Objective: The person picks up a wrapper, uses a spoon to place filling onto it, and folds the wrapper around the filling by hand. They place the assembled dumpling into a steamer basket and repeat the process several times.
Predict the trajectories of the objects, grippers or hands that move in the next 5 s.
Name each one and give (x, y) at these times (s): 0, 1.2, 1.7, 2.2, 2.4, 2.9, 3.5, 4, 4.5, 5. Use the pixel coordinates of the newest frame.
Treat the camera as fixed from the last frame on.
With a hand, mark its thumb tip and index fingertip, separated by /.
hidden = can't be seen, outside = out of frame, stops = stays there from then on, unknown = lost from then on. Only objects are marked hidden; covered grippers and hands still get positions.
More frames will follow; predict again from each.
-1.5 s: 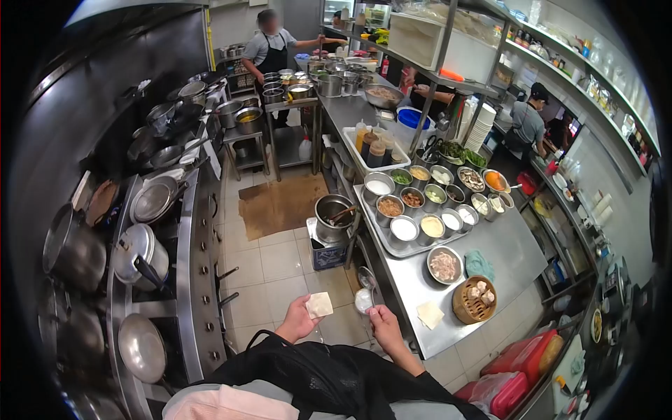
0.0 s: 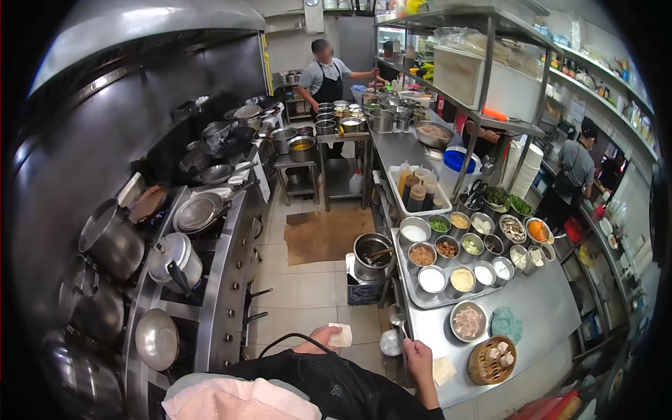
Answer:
metal spoon: (400, 321) (403, 304) (417, 294) (410, 300) (410, 307) (429, 282) (370, 259) (413, 269) (425, 282) (477, 323)
square dumpling wrapper: (340, 335) (361, 308) (350, 307) (360, 299) (352, 306) (361, 293) (342, 286) (369, 282) (385, 297) (433, 323)
left hand: (339, 326)/(342, 325) (344, 289)/(366, 298) (336, 287)/(352, 292) (360, 293)/(366, 292) (350, 295)/(357, 296) (357, 280)/(364, 282) (326, 269)/(345, 274) (348, 264)/(373, 268) (389, 289)/(407, 293) (445, 309)/(448, 315)
right hand: (403, 340)/(404, 350) (403, 323)/(398, 337) (418, 317)/(411, 324) (406, 320)/(401, 332) (406, 325)/(401, 337) (404, 302)/(408, 314) (368, 269)/(374, 280) (378, 287)/(384, 287) (398, 297)/(403, 296) (482, 336)/(482, 332)

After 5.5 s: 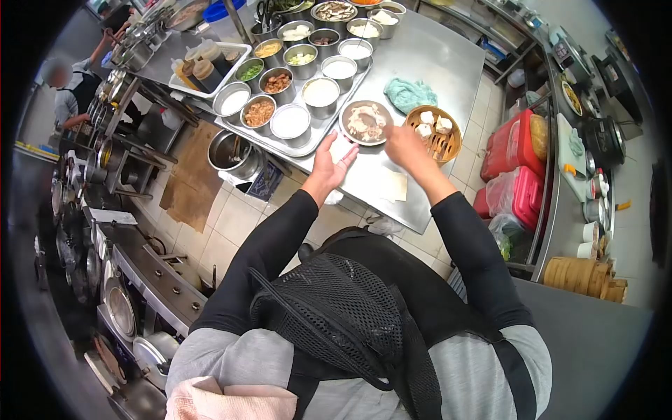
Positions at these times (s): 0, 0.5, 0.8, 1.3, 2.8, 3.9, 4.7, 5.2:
metal spoon: (376, 123) (367, 134) (367, 142) (341, 153) (339, 152) (315, 137) (379, 134) (376, 140)
square dumpling wrapper: (341, 149) (337, 147) (334, 148) (321, 162) (284, 174) (287, 200) (319, 188) (348, 156)
left hand: (333, 130)/(344, 131) (329, 126)/(337, 126) (326, 126)/(333, 125) (290, 137)/(332, 139) (274, 164)/(295, 154) (305, 210)/(287, 180) (336, 196)/(328, 173) (357, 162)/(354, 142)
right hand: (391, 137)/(388, 134) (378, 141)/(377, 138) (381, 143)/(374, 142) (370, 160)/(362, 156) (333, 187)/(338, 190) (295, 192)/(297, 187) (403, 155)/(397, 148) (399, 149)/(398, 148)

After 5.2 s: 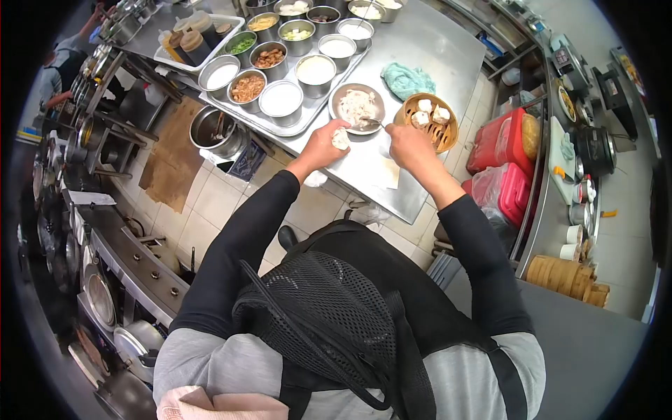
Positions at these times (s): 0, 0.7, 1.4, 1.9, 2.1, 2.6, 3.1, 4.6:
metal spoon: (372, 124) (365, 130) (367, 116) (361, 129) (369, 128) (328, 148) (332, 143) (297, 157)
square dumpling wrapper: (340, 139) (339, 140) (337, 141) (336, 142) (326, 145) (315, 141) (290, 161) (265, 174)
left hand: (349, 146)/(348, 124) (351, 147)/(347, 124) (348, 149)/(338, 120) (351, 150)/(341, 125) (342, 153)/(330, 123) (334, 148)/(324, 115) (314, 170)/(305, 135) (288, 171)/(274, 161)
right hand: (396, 135)/(394, 134) (382, 145)/(380, 142) (385, 128)/(382, 128) (384, 136)/(375, 136) (391, 137)/(380, 132) (365, 164)/(354, 154) (378, 139)/(375, 139) (333, 131)/(352, 132)

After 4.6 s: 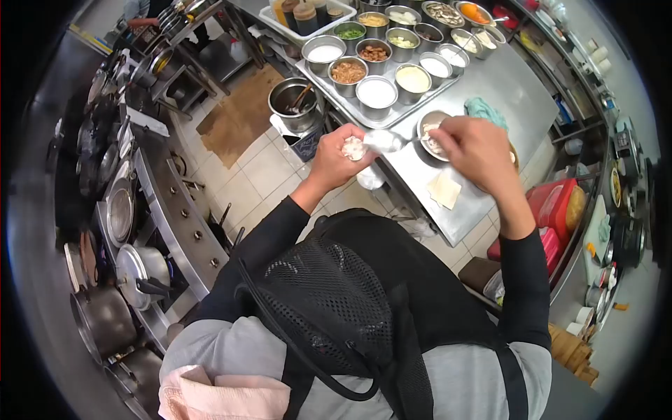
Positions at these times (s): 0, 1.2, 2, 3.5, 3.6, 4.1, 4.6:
metal spoon: (395, 141) (368, 143) (359, 133) (331, 147) (332, 152) (367, 101) (327, 139)
square dumpling wrapper: (354, 148) (336, 153) (322, 148) (318, 155) (322, 156) (288, 138) (382, 142)
left hand: (376, 152)/(365, 140) (355, 160)/(348, 150) (342, 152)/(331, 140) (339, 163)/(328, 148) (336, 168)/(323, 149) (307, 148)/(295, 132) (334, 151)/(325, 140)
right hand: (433, 130)/(446, 137) (401, 123)/(420, 126) (398, 121)/(411, 128) (365, 119)/(386, 118) (364, 127)/(384, 125) (393, 98)/(417, 103) (353, 114)/(374, 113)

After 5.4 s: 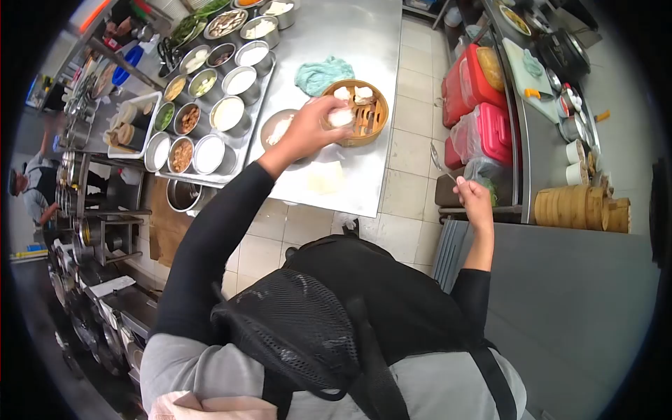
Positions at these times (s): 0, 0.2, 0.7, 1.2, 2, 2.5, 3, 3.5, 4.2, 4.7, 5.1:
metal spoon: (441, 165) (446, 183) (455, 175) (351, 155) (334, 163) (341, 141) (295, 139) (297, 151) (264, 178) (249, 174) (266, 179)
square dumpling wrapper: (340, 117) (378, 105) (358, 110) stops
square dumpling wrapper: (326, 176) (326, 176) (326, 176) (326, 176) (331, 185) (298, 159) (275, 172) (274, 171) (257, 180) (248, 183) (237, 200)
left hand: (346, 128)/(345, 105) (378, 115)/(382, 97) (327, 91)/(324, 71) (300, 186)/(298, 182) (319, 184)/(317, 182) (302, 162)/(301, 164) (255, 167)/(271, 157) (253, 168)/(263, 159) (223, 176)/(247, 162) (235, 184)/(236, 174) (226, 194)/(231, 184)
right hand: (459, 176)/(456, 192) (464, 192)/(460, 207) (467, 180)/(460, 191) (376, 172)/(379, 175) (343, 188)/(349, 190) (351, 170)/(352, 169) (325, 142)/(316, 137) (316, 145)/(311, 147) (293, 178)/(285, 180) (284, 182)/(278, 175) (292, 194)/(293, 196)

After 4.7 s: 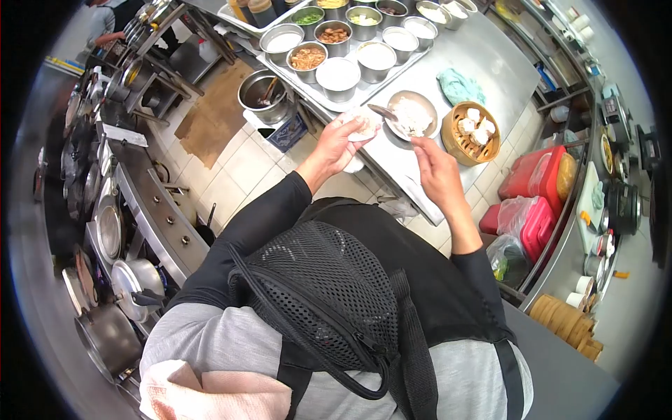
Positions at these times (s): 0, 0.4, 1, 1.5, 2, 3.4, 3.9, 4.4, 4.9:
metal spoon: (392, 118) (396, 133) (405, 92) (386, 86) (358, 128) (332, 121) (348, 88) (310, 117) (343, 82)
square dumpling wrapper: (362, 124) (339, 131) (350, 135) (348, 134) (333, 132) (330, 128) (318, 121) (317, 123) (300, 116)
left hand: (361, 116)/(365, 109) (347, 118)/(353, 113) (368, 152)/(359, 110) (373, 153)/(371, 117) (350, 139)/(343, 129) (342, 131)/(334, 124) (325, 135)/(320, 116) (328, 125)/(319, 114) (307, 129)/(299, 115)
right hand: (418, 147)/(415, 138) (409, 161)/(406, 163) (374, 135)/(377, 132) (366, 135)/(365, 124) (395, 122)/(411, 133) (363, 102)/(383, 104) (379, 75)/(401, 80) (342, 86)/(357, 86) (374, 60)/(393, 64)

